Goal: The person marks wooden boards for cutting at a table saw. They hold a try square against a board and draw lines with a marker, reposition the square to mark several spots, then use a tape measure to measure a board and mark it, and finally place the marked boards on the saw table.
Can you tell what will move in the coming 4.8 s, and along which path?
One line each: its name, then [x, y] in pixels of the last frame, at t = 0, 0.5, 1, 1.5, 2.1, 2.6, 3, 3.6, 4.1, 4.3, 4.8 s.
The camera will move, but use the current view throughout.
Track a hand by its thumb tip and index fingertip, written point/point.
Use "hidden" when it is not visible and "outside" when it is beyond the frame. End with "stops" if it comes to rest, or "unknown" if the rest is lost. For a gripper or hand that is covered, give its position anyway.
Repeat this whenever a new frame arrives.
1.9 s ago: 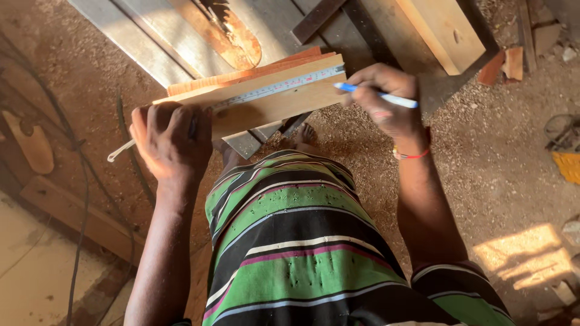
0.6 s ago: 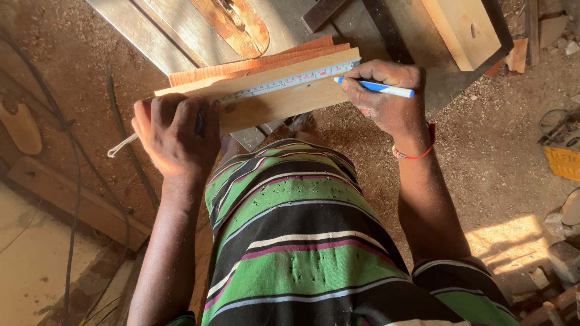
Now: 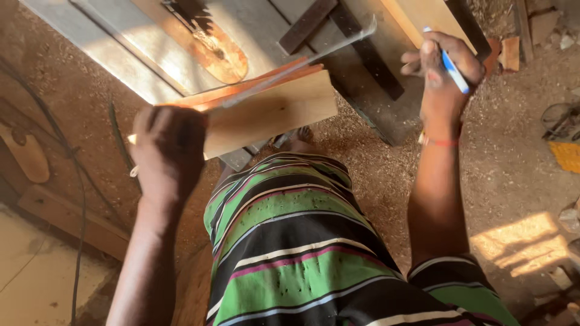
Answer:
blue and white marker pen: [449, 64] [392, 73] [400, 154] [320, 182] [339, 129] [326, 116] [314, 64] [387, 109] [373, 126] [361, 128] [374, 134]
blue tape measure: [186, 129] [138, 69] [151, 52] [171, 58] stops
dark try square: [344, 27] [344, 27] [366, 43] [294, 107] [305, 121] [307, 125] [306, 126] [285, 22] [319, 103] [309, 107] [321, 111]
left hand: [200, 118]/[195, 121] [172, 68]/[164, 67] [180, 62]/[153, 22] [272, 83]/[267, 78] [287, 102]/[277, 70] [290, 104]/[279, 75] [288, 105]/[275, 76] [313, 32]/[282, 21] [277, 130]/[268, 104] [272, 143]/[263, 112] [275, 134]/[276, 110]
right hand: [415, 45]/[417, 40] [372, 85]/[385, 60] [372, 151]/[390, 138] [296, 176]/[313, 168] [325, 120]/[327, 113] [313, 111]/[318, 100] [302, 84]/[309, 89] [373, 112]/[378, 95] [354, 104]/[344, 106] [345, 110]/[336, 114] [360, 115]/[353, 114]

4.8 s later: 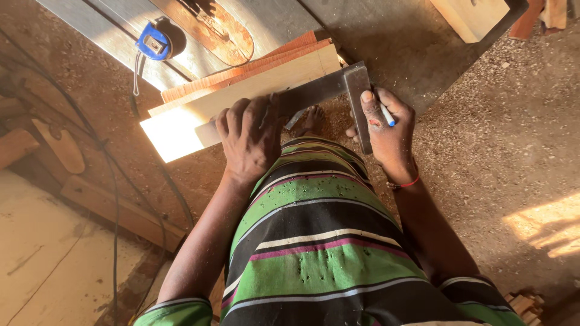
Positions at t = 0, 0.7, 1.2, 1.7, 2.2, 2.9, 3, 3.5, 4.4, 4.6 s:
blue and white marker pen: [385, 112] [383, 63] [395, 55] [427, 64] [384, 90] [394, 94] [372, 98] [415, 71] [377, 144] [371, 144]
dark try square: [319, 91] [328, 102] [330, 98] [327, 94] [310, 72] [313, 71] [313, 70] [317, 69] [309, 102] [303, 102]
left hand: [276, 119]/[274, 93] [305, 126]/[294, 101] [304, 125]/[293, 100] [288, 122]/[285, 98] [276, 84]/[274, 65] [280, 80]/[281, 68] [281, 79]/[281, 68] [281, 77]/[282, 67] [330, 120]/[261, 46] [323, 123]/[258, 48]
right hand: [368, 93]/[361, 92] [363, 67]/[365, 67] [357, 61]/[361, 63] [397, 64]/[397, 60] [368, 83]/[371, 72] [374, 79]/[375, 72] [354, 90]/[353, 86] [383, 61]/[386, 51] [353, 134]/[351, 136] [350, 136]/[345, 138]

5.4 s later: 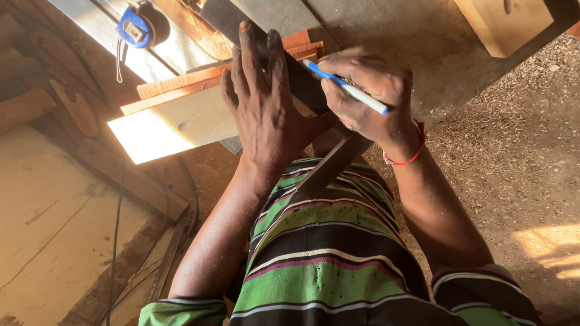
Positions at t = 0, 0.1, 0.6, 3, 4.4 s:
blue and white marker pen: [347, 87] [344, 86] [357, 95] [334, 132] [467, 50]
dark try square: [310, 92] [309, 91] [311, 89] [308, 96] outside
thick pale board with an oval knot and orange side: [504, 22] [504, 22] [504, 22] [504, 22] [342, 69]
left hand: [335, 108]/[271, 33] [336, 109]/[272, 32] [333, 106]/[272, 30] [317, 63]/[315, 28] unknown
right hand: [330, 80]/[328, 69] [330, 81]/[327, 69] [349, 85]/[346, 74] [322, 107]/[329, 109] [415, 100]/[439, 25]

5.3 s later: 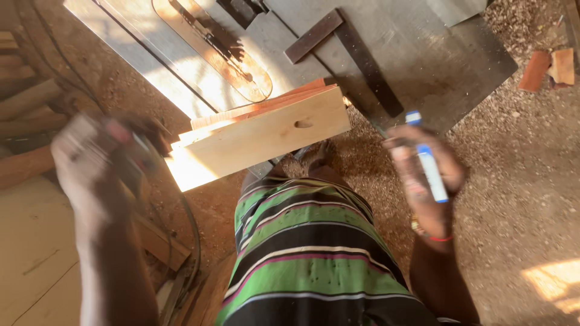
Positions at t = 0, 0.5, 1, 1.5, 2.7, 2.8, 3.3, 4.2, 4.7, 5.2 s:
blue and white marker pen: [428, 161] [352, 168] [382, 108] [391, 128] [201, 158] [196, 155] [284, 130] [490, 73] [407, 78] [395, 89]
blue tape measure: [131, 156] [250, 215] [195, 165] [197, 158] [50, 230] [63, 237] [115, 216] [229, 163] [192, 201] [198, 210]
thick pale board with an oval knot and orange side: [260, 139] [260, 139] [260, 139] [260, 139] [270, 131] [271, 129] [351, 22] [341, 105] [270, 115] [276, 121]
left hand: [126, 134]/[141, 139] [270, 209]/[257, 187] [213, 156]/[211, 154] [215, 148]/[212, 149] [31, 207]/[38, 205] [42, 219]/[46, 217] [109, 200]/[108, 198] [234, 138]/[239, 138] [192, 181]/[196, 180] [208, 194]/[210, 194]
right hand: [396, 151]/[400, 139] [332, 182]/[328, 169] [347, 101]/[354, 96] [362, 113]/[362, 107] [206, 156]/[166, 140] [203, 158]/[157, 136] [480, 17]/outside [475, 72]/[459, 47] [417, 55]/[393, 61] [427, 75]/[409, 96]

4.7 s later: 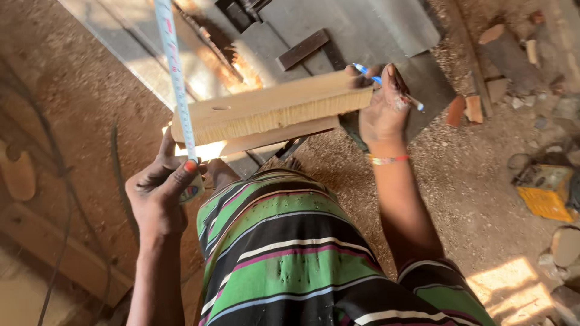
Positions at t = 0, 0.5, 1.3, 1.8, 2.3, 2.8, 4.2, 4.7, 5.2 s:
blue and white marker pen: [388, 87] [370, 102] [245, 128] [401, 69] [270, 80] [339, 185] [361, 106] [348, 107] [379, 100]
blue tape measure: [188, 188] [184, 205] [143, 208] [163, 226] [50, 228] [178, 145] [189, 133] [190, 128] [190, 121]
thick pale board with an oval knot and orange side: [272, 109] [268, 121] [266, 120] [322, 81] [282, 99] [263, 111] stops
left hand: [190, 168]/[193, 168] [198, 188]/[198, 188] [143, 190]/[148, 184] [163, 209]/[169, 204] [43, 201]/[39, 192] [195, 131]/[193, 129] [203, 119]/[200, 123] [204, 114]/[201, 121] [201, 106]/[198, 113]
right hand: [397, 68]/[377, 73] [395, 92]/[381, 109] [251, 148]/[226, 103] [358, 64]/[362, 44] [264, 108]/[253, 65] [302, 180]/[296, 171] [336, 101]/[336, 100] [324, 105]/[324, 103] [350, 96]/[351, 88]

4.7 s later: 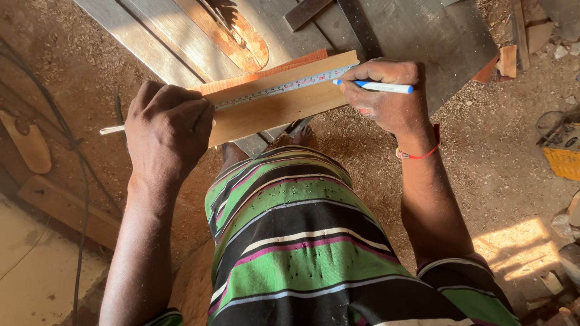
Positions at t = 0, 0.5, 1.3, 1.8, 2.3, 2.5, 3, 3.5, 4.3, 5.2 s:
blue and white marker pen: [374, 86] [413, 78] [315, 87] [313, 25] [329, 131] [315, 136] [418, 150] [400, 112] [396, 104] [382, 107]
blue tape measure: [193, 118] [193, 111] [92, 156] [140, 184] [187, 214] [180, 201] [174, 152] [206, 107] [201, 109] [201, 110]
thick pale board with an oval knot and orange side: [275, 100] [275, 100] [268, 97] [286, 37] [312, 121] [298, 121] [275, 107] stops
left hand: [207, 101]/[205, 108] [204, 93]/[201, 101] [79, 127]/[82, 133] [136, 168]/[143, 171] [200, 198]/[195, 186] [193, 177]/[187, 170] [192, 141]/[186, 139] [220, 95]/[216, 100] [218, 101]/[214, 102] [214, 101]/[212, 104]
right hand: [345, 83]/[344, 81] [378, 73]/[379, 63] [304, 119]/[297, 71] [280, 66]/[287, 4] [332, 103]/[319, 101] [315, 111]/[304, 111] [405, 136]/[398, 124] [376, 101]/[377, 96] [370, 92]/[370, 90] [355, 100]/[354, 96]

